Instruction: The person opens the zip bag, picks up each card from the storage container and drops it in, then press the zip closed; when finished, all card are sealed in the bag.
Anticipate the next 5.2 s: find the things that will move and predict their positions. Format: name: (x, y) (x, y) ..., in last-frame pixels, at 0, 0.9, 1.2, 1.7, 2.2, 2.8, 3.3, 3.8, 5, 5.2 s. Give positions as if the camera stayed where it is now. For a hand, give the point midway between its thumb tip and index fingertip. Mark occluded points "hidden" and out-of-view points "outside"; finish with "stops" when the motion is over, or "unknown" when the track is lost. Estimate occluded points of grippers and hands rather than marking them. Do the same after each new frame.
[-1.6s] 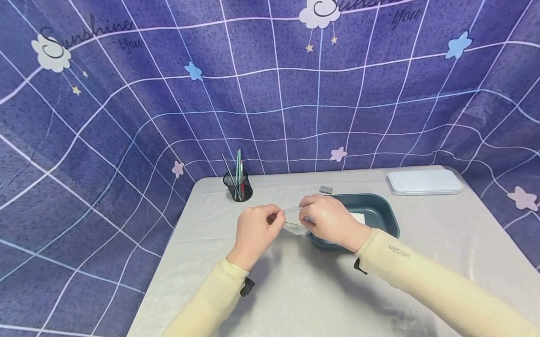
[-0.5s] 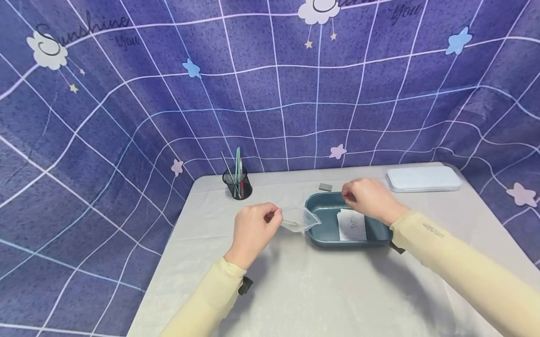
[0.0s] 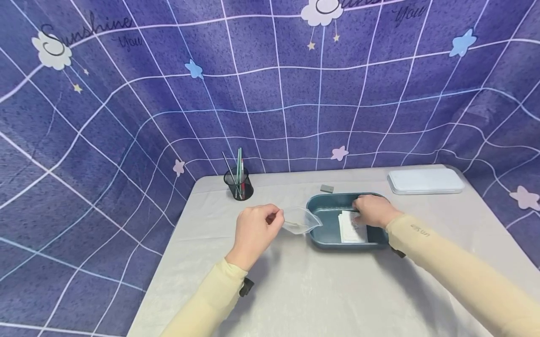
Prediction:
white paper card: (354, 226) (353, 225) (355, 224) (356, 222) (340, 214) (320, 214) (313, 225) (299, 226) (294, 230) hidden
right hand: (349, 219) (350, 220) (352, 213) (355, 213) (346, 208) (330, 207) (316, 220) (300, 221) stops

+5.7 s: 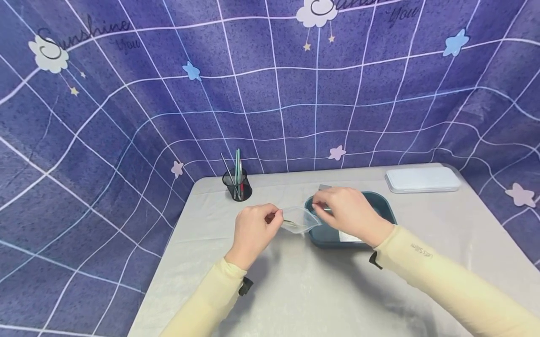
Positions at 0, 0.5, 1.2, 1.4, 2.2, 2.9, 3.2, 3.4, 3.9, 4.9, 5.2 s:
white paper card: (348, 237) (348, 237) (348, 237) (349, 227) (350, 225) (349, 223) (343, 224) (339, 224) (321, 212) (292, 222) (289, 224)
right hand: (311, 207) (333, 203) (343, 221) (346, 224) (348, 220) (352, 215) (351, 223) (347, 220) (336, 208) (308, 219) (301, 220)

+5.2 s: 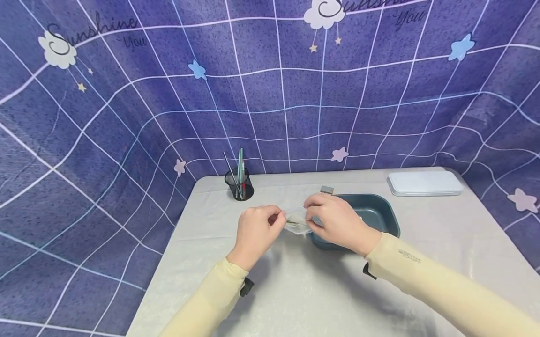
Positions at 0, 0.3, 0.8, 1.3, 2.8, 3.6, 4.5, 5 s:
white paper card: (352, 231) (352, 231) (352, 231) (352, 231) (352, 231) (356, 227) (364, 226) hidden
right hand: (304, 221) (300, 221) (300, 220) (300, 221) (347, 218) (348, 226) (356, 220) (348, 207)

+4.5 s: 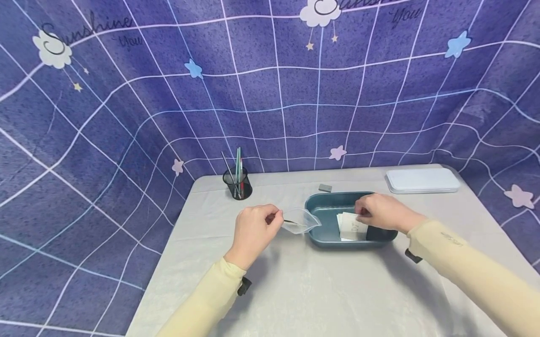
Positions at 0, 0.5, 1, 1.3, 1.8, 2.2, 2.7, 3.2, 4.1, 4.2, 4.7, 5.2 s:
white paper card: (354, 223) (339, 205) (312, 210) (303, 215) (293, 218) (288, 219) hidden hidden hidden hidden hidden hidden
right hand: (354, 218) (346, 205) (325, 212) (316, 218) (299, 220) (294, 221) (294, 221) (296, 218) (331, 203) (335, 203) (345, 220) (346, 225)

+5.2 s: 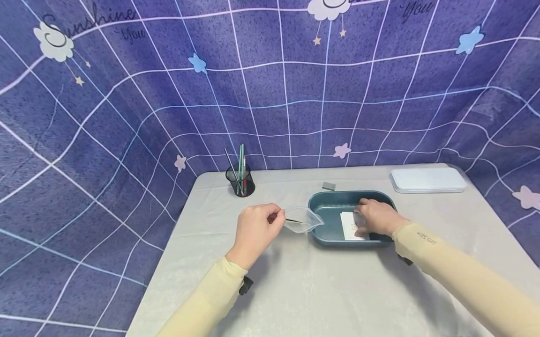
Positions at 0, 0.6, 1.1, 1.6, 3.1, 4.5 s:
white paper card: (355, 226) (358, 224) (360, 223) hidden (295, 219) hidden
right hand: (350, 224) (355, 212) (356, 215) (343, 200) (295, 219) (323, 197)

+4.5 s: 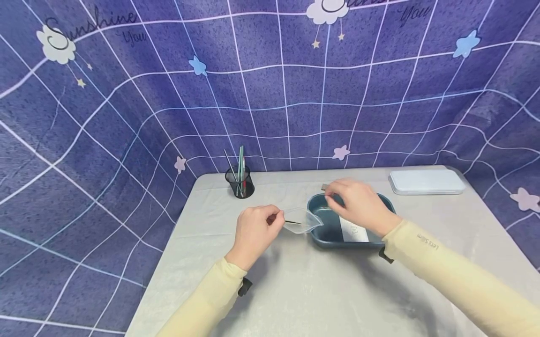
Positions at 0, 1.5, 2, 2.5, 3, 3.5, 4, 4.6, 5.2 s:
white paper card: (354, 230) (354, 230) (353, 227) (351, 223) (350, 222) (329, 210) hidden (300, 222) (285, 221)
right hand: (322, 198) (350, 226) (352, 222) (354, 211) (356, 215) (342, 206) (331, 208) (318, 221) (298, 220)

